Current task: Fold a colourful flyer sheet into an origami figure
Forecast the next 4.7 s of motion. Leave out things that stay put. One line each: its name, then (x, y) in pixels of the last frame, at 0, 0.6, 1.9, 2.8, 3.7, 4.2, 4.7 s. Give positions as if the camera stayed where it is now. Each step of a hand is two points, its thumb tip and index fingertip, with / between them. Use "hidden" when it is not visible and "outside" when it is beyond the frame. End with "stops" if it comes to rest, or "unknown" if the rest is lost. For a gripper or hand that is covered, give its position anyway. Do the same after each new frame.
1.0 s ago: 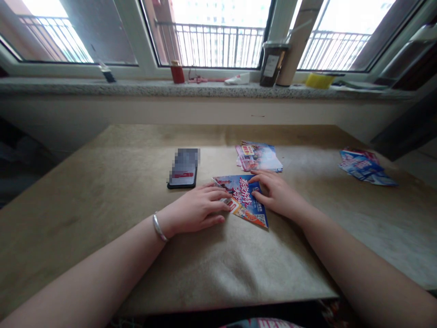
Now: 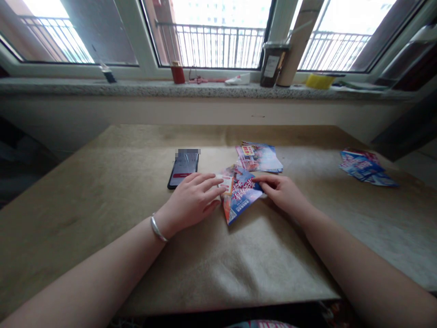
colourful folded flyer sheet: (238, 192) (240, 180) (247, 188) (248, 189) (243, 190) stops
left hand: (220, 199)/(227, 192) (221, 208)/(227, 197) (224, 223)/(237, 199) (227, 230)/(241, 204) (227, 230)/(241, 203) (224, 225)/(239, 207) (223, 221)/(237, 208)
right hand: (260, 184)/(251, 182) (257, 195)/(251, 191) (257, 191)/(260, 193) (258, 186)/(259, 188) (248, 190)/(247, 189) (242, 198)/(241, 198) (241, 196)/(245, 198)

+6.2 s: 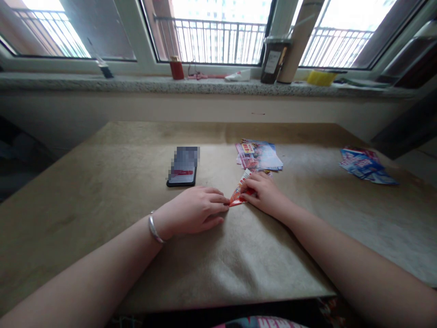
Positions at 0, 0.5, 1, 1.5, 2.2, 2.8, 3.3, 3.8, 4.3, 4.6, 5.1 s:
colourful folded flyer sheet: (240, 190) (241, 190) (241, 190) (237, 191) (232, 188) stops
left hand: (222, 220)/(234, 212) (222, 213)/(231, 208) (224, 217)/(238, 207) (223, 216)/(231, 216) (223, 215)/(224, 219) (228, 212)/(232, 212) (226, 219)/(234, 205) (228, 218)/(234, 204) (226, 214)/(232, 204) stops
right hand: (241, 195)/(243, 194) (239, 200)/(242, 195) (238, 198)/(243, 194) (240, 202)/(242, 200) (239, 199)/(235, 201) (238, 198)/(234, 201) (239, 198)/(234, 201) (239, 206)/(233, 211) (236, 211)/(229, 214) (236, 213)/(232, 212) (239, 207)/(235, 207)

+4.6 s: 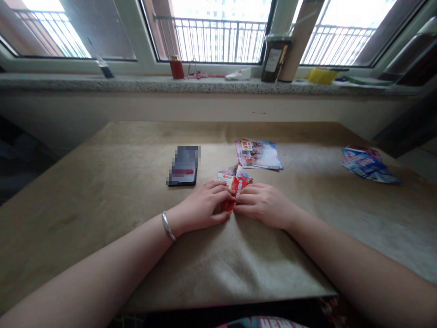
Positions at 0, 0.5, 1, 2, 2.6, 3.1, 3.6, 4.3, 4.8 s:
colourful folded flyer sheet: (235, 188) (234, 188) (234, 188) (235, 188) (237, 188) (237, 189) (237, 188) (240, 202) (237, 200)
right hand: (238, 213)/(235, 212) (242, 207)/(237, 207) (245, 199)/(242, 198) (245, 191)/(247, 186) (249, 186)/(251, 182) (253, 181)/(255, 181) (257, 179)/(256, 176) (241, 194)/(234, 190) (242, 197)/(238, 196)

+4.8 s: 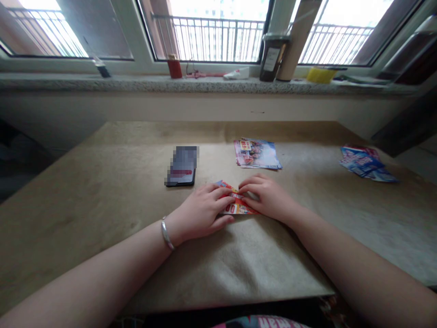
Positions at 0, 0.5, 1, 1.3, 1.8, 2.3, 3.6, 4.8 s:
left hand: (234, 219)/(238, 202) (231, 208)/(235, 203) (232, 213)/(236, 195) stops
right hand: (242, 198)/(238, 196) (240, 194)/(236, 192) (241, 194)/(239, 194) (242, 193)/(241, 195) (249, 195)/(248, 199) (259, 197)/(256, 202) (262, 198)/(260, 202) (266, 196)/(262, 201)

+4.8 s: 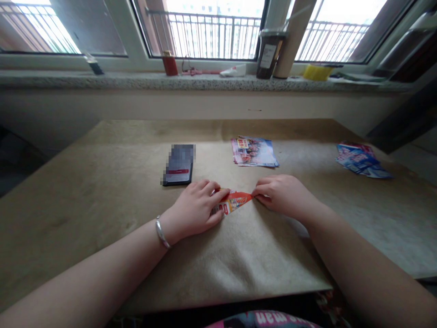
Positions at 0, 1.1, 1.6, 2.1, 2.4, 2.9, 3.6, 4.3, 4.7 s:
colourful folded flyer sheet: (233, 200) (229, 199) (225, 198) (224, 198) (225, 198) (227, 195) stops
left hand: (224, 211)/(231, 193) (223, 202)/(225, 190) (218, 206)/(218, 193) (217, 205)/(217, 194) (217, 203)/(217, 192) (216, 197)/(221, 181) (205, 188)/(219, 175) (204, 191)/(214, 184) (204, 199)/(213, 189)
right hand: (259, 194)/(256, 199) (244, 207)/(241, 198) (234, 210)/(234, 186) (236, 207)/(230, 191) (241, 199)/(238, 194) (251, 189)/(236, 175) (250, 193)/(235, 192) (252, 190)/(240, 191) (255, 194)/(246, 193)

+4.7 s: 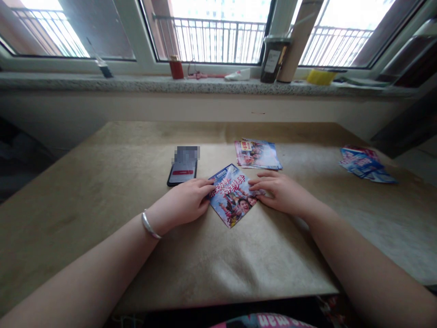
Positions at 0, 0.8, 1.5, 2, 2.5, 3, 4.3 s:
colourful folded flyer sheet: (232, 194) (232, 196) (234, 191) (237, 183) (235, 183) stops
left hand: (209, 198)/(218, 189) (208, 198)/(219, 191) (209, 201)/(215, 199) (207, 198)/(212, 188) (210, 198)/(221, 193) (220, 201)/(229, 195) (209, 195)/(206, 196)
right hand: (259, 195)/(250, 193) (256, 196)/(251, 201) (265, 196)/(260, 199) (265, 192)/(264, 196) (258, 188)/(254, 179) (245, 195)/(235, 198) (260, 191)/(258, 186)

